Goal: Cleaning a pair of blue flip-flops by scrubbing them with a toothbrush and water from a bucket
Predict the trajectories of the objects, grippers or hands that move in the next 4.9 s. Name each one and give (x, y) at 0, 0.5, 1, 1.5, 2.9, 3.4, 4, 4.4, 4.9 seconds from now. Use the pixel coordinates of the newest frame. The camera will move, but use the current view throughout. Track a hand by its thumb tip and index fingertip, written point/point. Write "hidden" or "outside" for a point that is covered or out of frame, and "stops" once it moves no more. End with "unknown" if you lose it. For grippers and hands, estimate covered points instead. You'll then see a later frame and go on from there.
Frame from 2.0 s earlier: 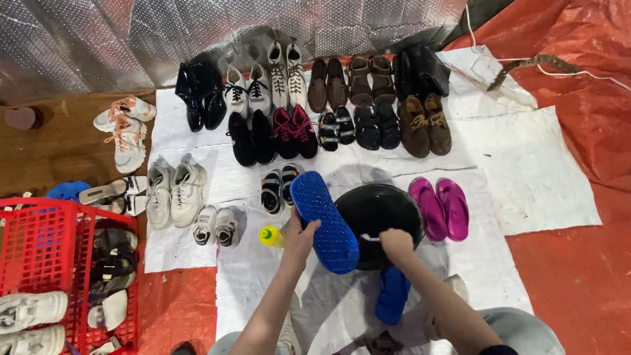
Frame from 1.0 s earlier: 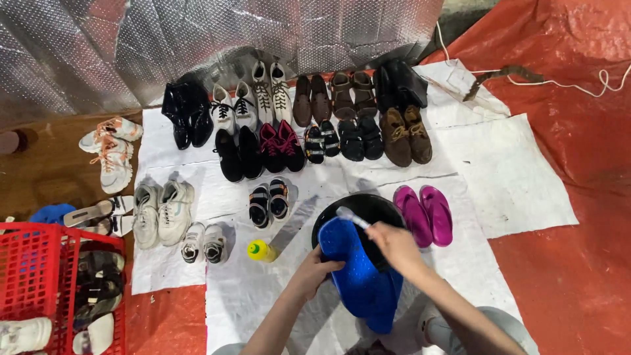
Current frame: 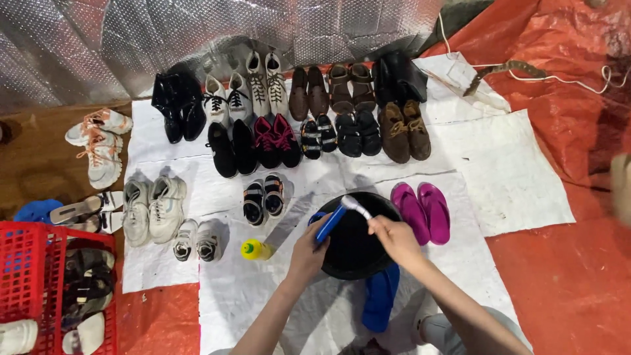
blue flip-flop: (328, 225) (329, 224) (336, 250) (342, 257) (346, 259) (324, 275) (325, 285) (332, 285) (340, 243)
white toothbrush: (363, 212) (362, 213) (346, 228) (347, 235) (360, 228) (361, 229) (367, 233) (361, 229) (367, 218)
left hand: (327, 238)/(332, 212) (327, 234)/(334, 211) (336, 244)/(325, 220) (335, 245)/(329, 223) (330, 246)/(326, 220) (319, 223)/(323, 225) (330, 239)/(339, 226) (346, 278)/(354, 246) (331, 235)/(323, 225)
right hand: (373, 222)/(372, 232) (370, 224)/(369, 243) (357, 235)/(360, 238) (359, 240)/(362, 239) (372, 232)/(378, 237) (372, 233)/(376, 240) (374, 234)/(375, 247) (374, 231)/(377, 245) (378, 226)/(376, 227)

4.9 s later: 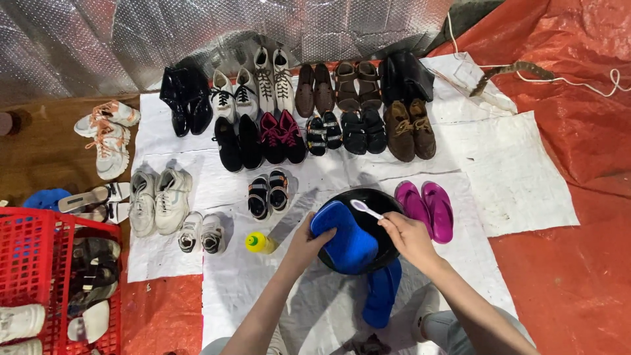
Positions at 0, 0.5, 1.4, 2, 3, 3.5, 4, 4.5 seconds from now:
blue flip-flop: (344, 237) (346, 220) (347, 199) (354, 202) (312, 191) (310, 184) (320, 185) (336, 191)
white toothbrush: (372, 213) (407, 209) (371, 221) (375, 205) (369, 229) (359, 229) (379, 223) (346, 231)
left hand: (336, 228)/(328, 219) (323, 221)/(315, 209) (337, 244)/(328, 210) (338, 247)/(332, 214) (308, 226)/(296, 204) (282, 203)/(292, 204) (291, 205)/(306, 215) (311, 210)/(327, 212)
right hand: (382, 221)/(380, 223) (393, 205)/(394, 201) (380, 228)/(384, 227) (381, 215)/(386, 213) (375, 230)/(381, 230) (368, 233)/(370, 231) (389, 233)/(391, 234) (359, 240)/(363, 237)

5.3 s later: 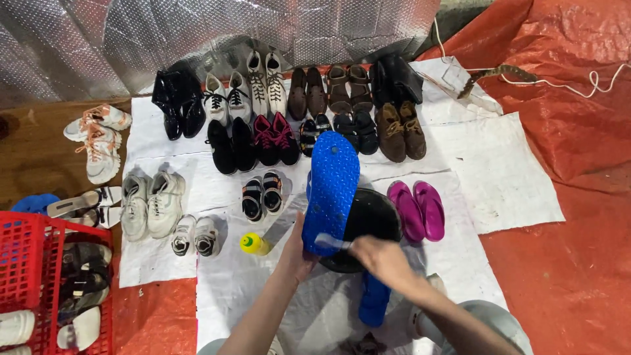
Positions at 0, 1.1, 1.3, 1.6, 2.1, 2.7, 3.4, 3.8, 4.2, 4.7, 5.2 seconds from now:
blue flip-flop: (331, 192) (362, 221) (362, 232) (342, 251) (337, 253) (341, 256) (346, 261) (342, 267) (317, 250) (317, 248) (342, 258)
white toothbrush: (340, 245) (405, 203) (395, 205) (364, 219) (359, 219) (357, 221) (347, 235) (355, 226) (365, 238) (366, 244) (362, 217)
left hand: (299, 212)/(320, 214) (341, 248)/(345, 232) (344, 244)/(317, 214) (340, 236)/(327, 219) (327, 236)/(320, 221) (334, 240)/(325, 220) (338, 244)/(324, 217) (339, 248)/(327, 219) (308, 226)/(301, 213) (310, 222)/(301, 208) (324, 236)/(319, 217)
right hand: (351, 249)/(353, 248) (385, 209)/(392, 218) (367, 217)/(389, 222) (354, 240)/(370, 239) (366, 228)/(370, 231) (364, 230)/(369, 229) (356, 246)/(363, 246) (363, 235)/(369, 236) (376, 242)/(372, 236) (375, 246)/(378, 246) (371, 226)/(375, 225)

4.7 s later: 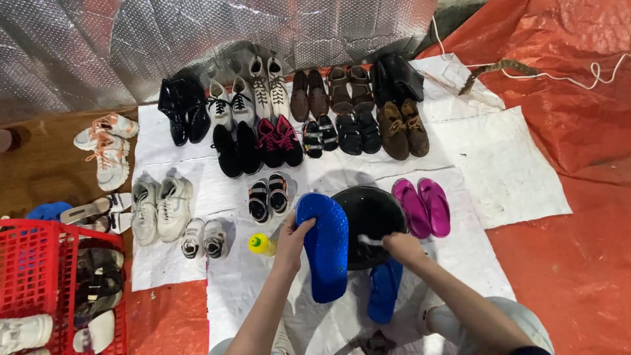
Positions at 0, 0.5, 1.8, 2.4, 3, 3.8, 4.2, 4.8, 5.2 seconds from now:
blue flip-flop: (325, 247) (350, 255) (351, 239) (357, 240) (355, 236) (358, 238) (361, 243) stops
white toothbrush: (374, 243) (368, 215) (358, 218) (346, 236) (351, 229) (355, 227) (363, 221) (356, 228) (358, 222)
left hand: (317, 221)/(308, 208) (331, 235)/(326, 216) (327, 236)/(324, 214) (328, 240)/(328, 219) (331, 241)/(331, 224) (334, 239)/(334, 224) (336, 245)/(337, 229) (341, 245)/(343, 231) (341, 244)/(344, 233)
right hand: (383, 244)/(386, 244) (377, 223)/(381, 222) (366, 222)/(372, 225) (355, 239)/(360, 238) (361, 233)/(367, 232) (366, 229)/(375, 229) (374, 223)/(380, 225) (367, 229)/(376, 232) (368, 225)/(373, 229)

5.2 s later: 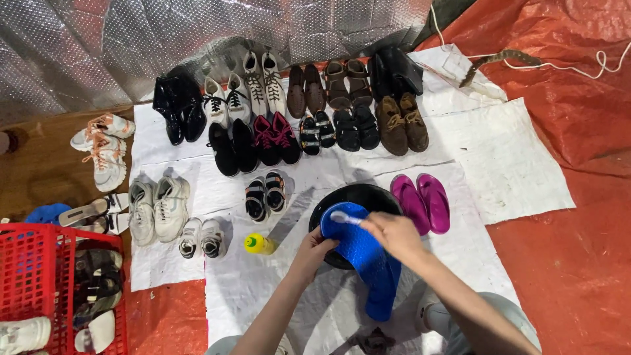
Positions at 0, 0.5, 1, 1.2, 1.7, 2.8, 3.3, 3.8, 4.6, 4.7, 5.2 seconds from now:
blue flip-flop: (358, 244) (351, 229) (352, 228) (340, 214) (342, 204) (357, 200) (333, 196) (328, 207) (362, 222) (366, 223) (354, 236)
white toothbrush: (353, 221) (380, 196) (375, 218) (376, 201) (364, 208) (385, 200) (368, 206) (373, 287) (372, 317) stops
left hand: (336, 243)/(339, 231) (326, 235)/(324, 219) (340, 246)/(338, 220) (331, 234)/(331, 215) (328, 232)/(330, 212) (364, 254)/(328, 226) (337, 232)/(300, 203) (317, 254)/(294, 205) (319, 238)/(299, 210) (294, 231)/(280, 206) (254, 240)/(249, 232)
right hand: (363, 224)/(368, 227) (384, 207)/(385, 204) (373, 228)/(372, 209) (377, 217)/(378, 202) (372, 215)/(373, 227) (361, 223)/(362, 206) (373, 217)/(376, 221) (382, 292)/(385, 291) (373, 225)/(375, 231) (378, 224)/(379, 231) (365, 237)/(366, 233)

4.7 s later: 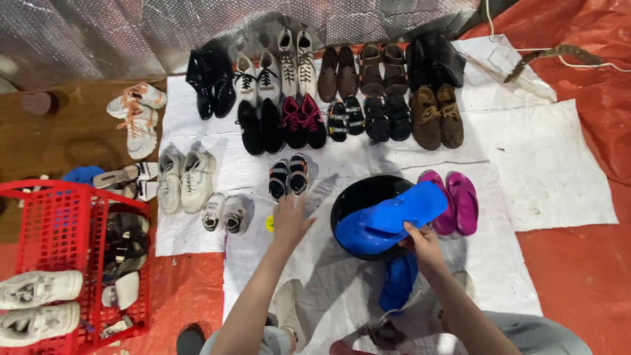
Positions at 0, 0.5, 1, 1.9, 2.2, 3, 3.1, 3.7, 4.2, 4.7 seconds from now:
blue flip-flop: (390, 219) (378, 231) (379, 224) (391, 215) (392, 216) (387, 220) (385, 221) (372, 236) (328, 225) (310, 199)
white toothbrush: (386, 317) (386, 317) (386, 317) (386, 317) (386, 317) (386, 317) (386, 317) (386, 317) (390, 317) (384, 223)
yellow dish soap bottle: (270, 225) (273, 228) (344, 181) (290, 231) (287, 224) (284, 218) stops
left hand: (315, 219)/(304, 193) (273, 223)/(269, 215) (376, 217)/(362, 186) (279, 223)/(296, 234) (273, 222)/(293, 232) (264, 226)/(284, 238) (260, 231)/(282, 243) (364, 236)/(361, 220) (306, 226)/(310, 212) (289, 200)/(303, 193)
right hand: (403, 222)/(404, 228) (389, 233)/(390, 229) (385, 226)/(386, 225) (408, 217)/(411, 225) (407, 215)/(409, 221) (402, 216)/(402, 224) (401, 218)/(400, 224) (422, 224)/(393, 233) (388, 325)/(398, 311) (396, 238)/(396, 230)

